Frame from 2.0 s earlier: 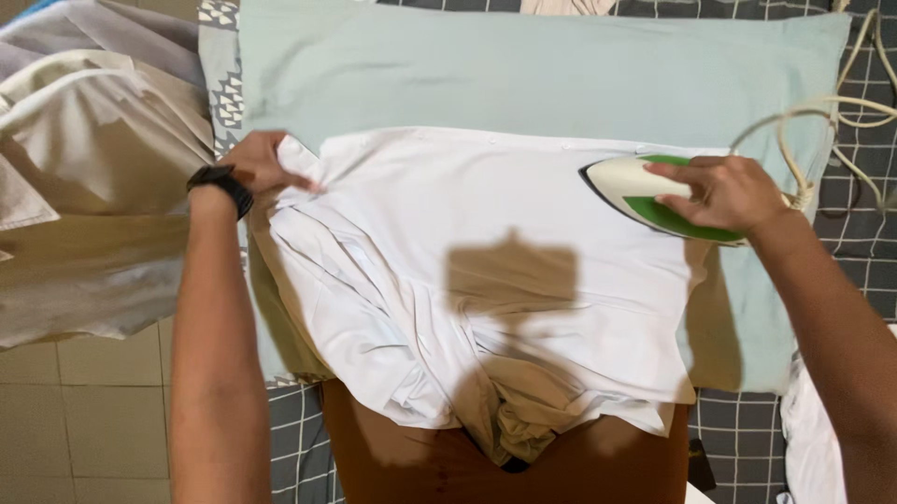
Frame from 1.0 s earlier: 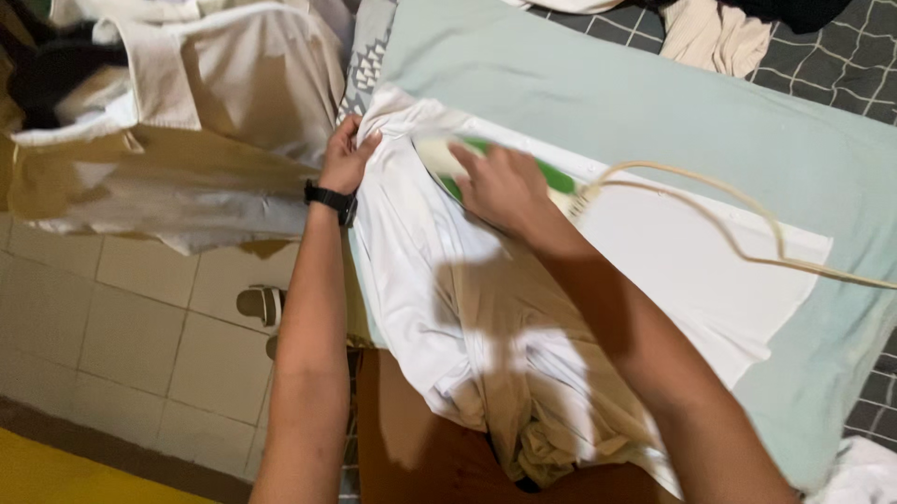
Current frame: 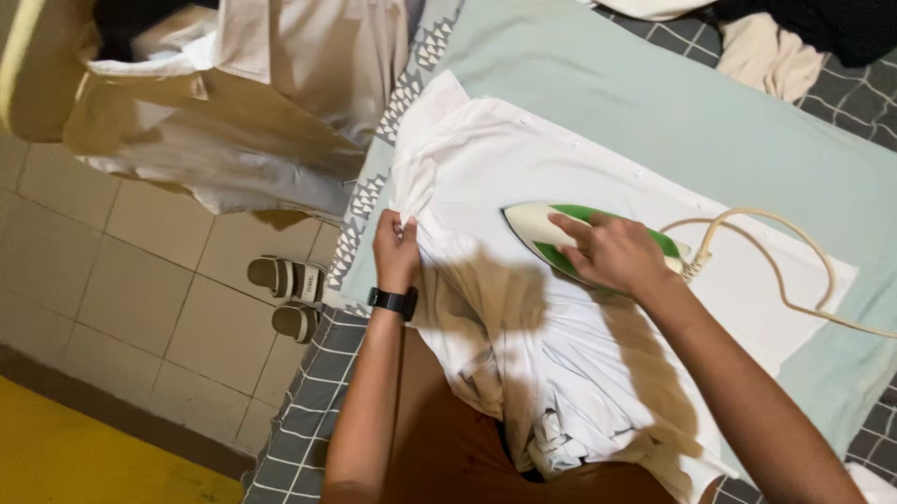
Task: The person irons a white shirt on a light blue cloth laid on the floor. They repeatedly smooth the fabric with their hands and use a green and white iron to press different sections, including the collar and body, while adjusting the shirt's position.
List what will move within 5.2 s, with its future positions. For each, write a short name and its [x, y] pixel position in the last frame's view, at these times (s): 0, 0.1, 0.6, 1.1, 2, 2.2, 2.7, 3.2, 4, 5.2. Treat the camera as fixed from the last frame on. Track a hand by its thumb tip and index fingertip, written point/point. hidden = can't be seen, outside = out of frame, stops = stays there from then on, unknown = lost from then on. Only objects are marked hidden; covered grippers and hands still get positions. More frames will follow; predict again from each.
green and white iron: [591, 246] [553, 225] [571, 237] [558, 225] [496, 234] [511, 234] [502, 232] [498, 230] [508, 232] [541, 237]
white button-up shirt: [575, 280] [571, 278] [573, 282] [570, 266] [558, 280] [560, 279] [569, 284] [552, 273] [564, 278] [566, 287]
left hand: [411, 217]/[404, 221] [409, 221]/[407, 221] [387, 220]/[386, 220] [408, 210]/[395, 191] [392, 209]/[391, 198] [385, 206]/[388, 195] [390, 201]/[388, 184] [387, 127]/[359, 102] [407, 125]/[400, 100] [443, 205]/[394, 167]
right hand: [559, 246]/[549, 211] [523, 227]/[516, 192] [539, 249]/[523, 216] [529, 240]/[512, 210] [462, 251]/[446, 223] [486, 254]/[467, 225] [467, 252]/[450, 220] [462, 241]/[450, 205] [472, 234]/[470, 194] [508, 242]/[499, 203]

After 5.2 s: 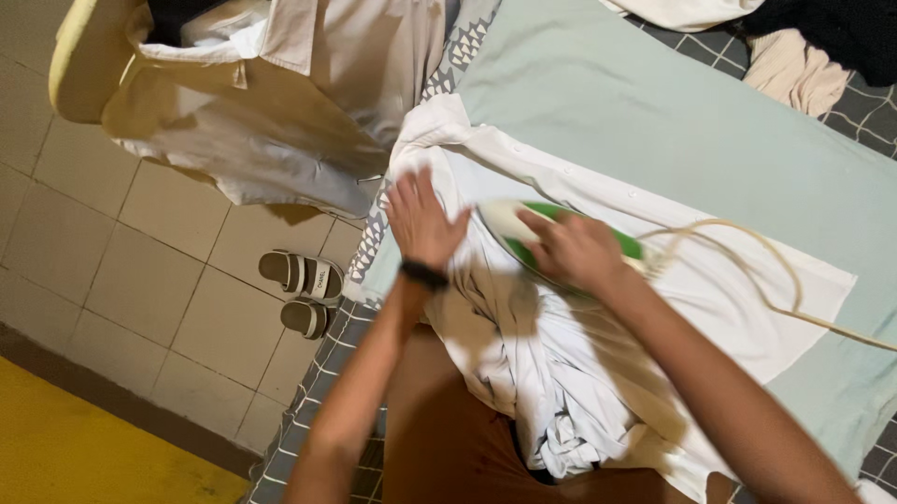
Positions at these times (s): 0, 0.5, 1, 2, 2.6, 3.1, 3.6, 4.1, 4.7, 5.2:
green and white iron: [561, 244] [524, 219] [532, 232] [646, 250] [867, 366] [697, 346] [595, 289] [630, 335] [660, 365] [618, 347]
white button-up shirt: [582, 294] [560, 283] [571, 284] [538, 292] [522, 279] [513, 280] [536, 307] [539, 304] [533, 295] [531, 289]
left hand: [463, 208]/[419, 167] [388, 242]/[373, 225] [412, 270]/[401, 281] [445, 283]/[426, 268] [608, 426]/[620, 418] [560, 333]/[540, 312] [474, 341]/[485, 324] [503, 342]/[492, 312] [468, 253]/[452, 255] [437, 274]/[430, 276]
right hand: [528, 246]/[521, 209] [498, 222]/[488, 188] [499, 241]/[489, 209] [624, 259]/[625, 216] [870, 367]/outside [697, 345]/[699, 305] [572, 292]/[575, 261] [603, 343]/[605, 309] [631, 372]/[632, 334] [591, 355]/[592, 317]

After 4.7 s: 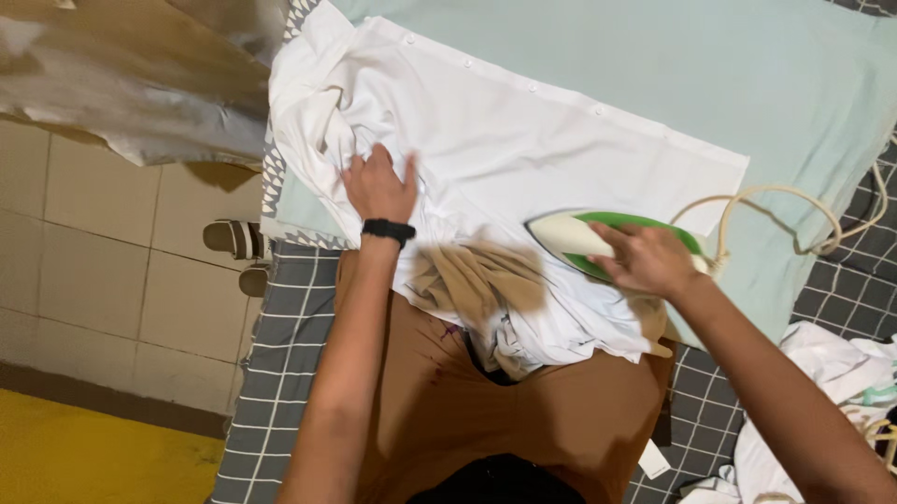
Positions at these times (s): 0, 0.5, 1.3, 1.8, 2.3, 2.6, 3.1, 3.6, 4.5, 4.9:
green and white iron: [617, 248] [573, 235] [619, 265] [487, 186] [564, 239] [515, 205] [632, 239] [702, 265] [641, 243] [542, 240]
white button-up shirt: [484, 196] [477, 188] [493, 203] [492, 215] [490, 214] [498, 208] [504, 213] [534, 234] [489, 223] [487, 229]
left hand: [408, 160]/[390, 164] [374, 186]/[365, 189] [390, 93]/[381, 93] [390, 181]/[370, 132] [380, 172]/[375, 126] [456, 209]/[468, 195] [634, 310]/[657, 266] [690, 339]/[718, 291] [554, 331]/[579, 298] [552, 358]/[555, 350]
right hand: [588, 259]/[588, 221] [545, 247]/[545, 209] [592, 275]/[592, 238] [459, 193]/[464, 160] [532, 252]/[537, 215] [477, 216]/[483, 179] [635, 202]/[636, 180] [713, 220]/[711, 191] [620, 240]/[616, 201] [505, 239]/[502, 206]

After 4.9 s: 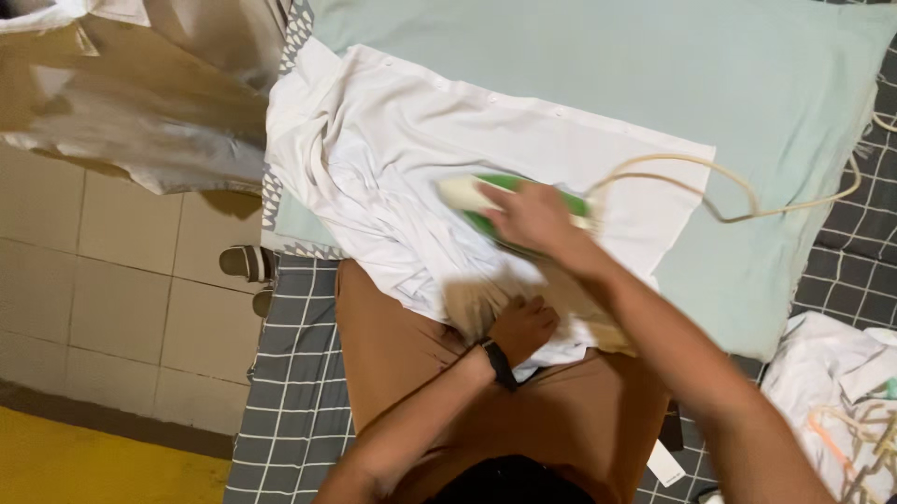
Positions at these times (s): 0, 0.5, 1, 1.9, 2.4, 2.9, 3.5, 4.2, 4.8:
green and white iron: [516, 210] [606, 245] [479, 193] [583, 217] [497, 145] [670, 229] [637, 188] [553, 138] [536, 182]
left hand: [544, 329]/[546, 322] [420, 190]/[386, 180] [379, 195]/[369, 185] [425, 44]/[421, 39] [416, 53]/[410, 46] [541, 136]/[529, 115] [498, 120]/[489, 100] [403, 70]/[404, 50] [549, 334]/[567, 298]
right hand: [480, 212]/[476, 181] [582, 253]/[572, 225] [453, 211]/[446, 183] [551, 223]/[544, 193] [467, 150]/[466, 121] [651, 233]/[643, 203] [605, 195]/[601, 165] [528, 144]/[517, 119] [511, 192]/[498, 170]

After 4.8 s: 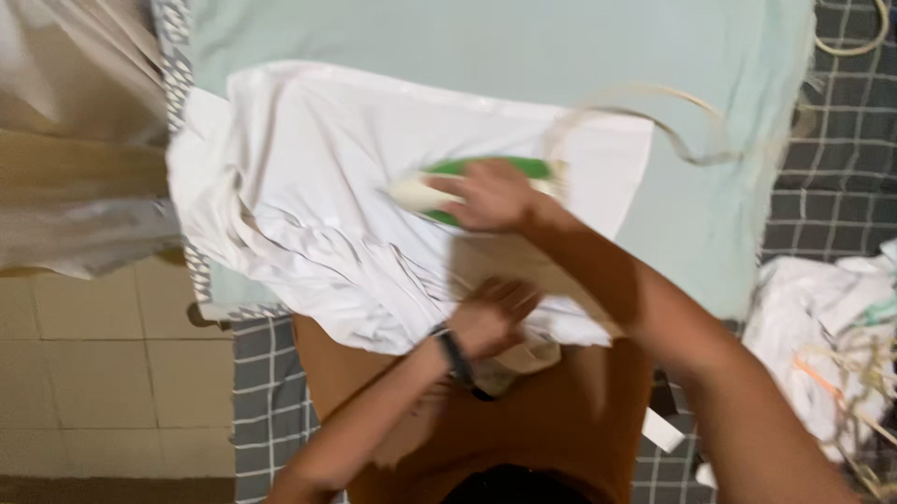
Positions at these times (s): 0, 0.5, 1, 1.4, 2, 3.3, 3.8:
green and white iron: [476, 190] [597, 211] [508, 227] [515, 228] [574, 213] [710, 225] outside
white button-up shirt: [406, 217] [392, 199] [381, 193] [392, 209] [409, 205] [498, 227] [591, 256]
left hand: [523, 340]/[535, 300] [551, 349]/[558, 341] [553, 336]/[564, 319] [357, 250]/[326, 243] [337, 233]/[310, 229] [509, 169]/[473, 135] [762, 276]/[745, 208]
right hand: [451, 208]/[435, 185] [570, 218]/[559, 191] [479, 241]/[463, 211] [486, 243]/[475, 214] [556, 217]/[545, 185] [709, 208]/[732, 165] outside

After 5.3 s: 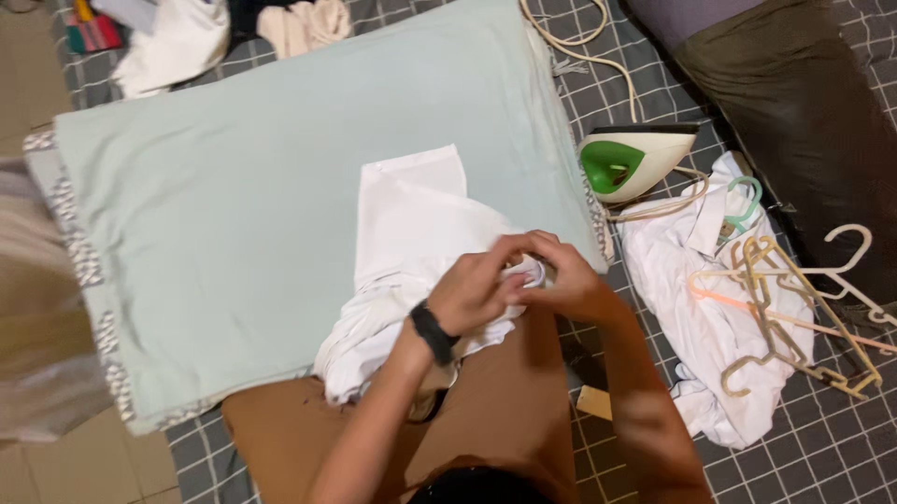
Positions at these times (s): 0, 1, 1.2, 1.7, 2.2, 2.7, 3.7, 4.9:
green and white iron: [634, 161] [634, 161] [634, 161] [634, 161] [634, 161] [634, 161] [634, 161] [502, 108]
white button-up shirt: [421, 273] [480, 450] [474, 413] [430, 359] [448, 389] [415, 298] [402, 289] [405, 299]
left hand: [527, 274]/[531, 242] outside/[314, 442] [437, 437]/[436, 388] [290, 366]/[299, 357] [330, 345]/[338, 334] [285, 222]/[291, 226] [280, 262]/[296, 285] [287, 230]/[289, 237]
right hand: [517, 283]/[511, 249] outside [643, 498]/[628, 490] [484, 322]/[500, 256] [502, 333]/[504, 321] [485, 203]/[487, 200] [466, 186]/[508, 166] [546, 140]/[553, 106]

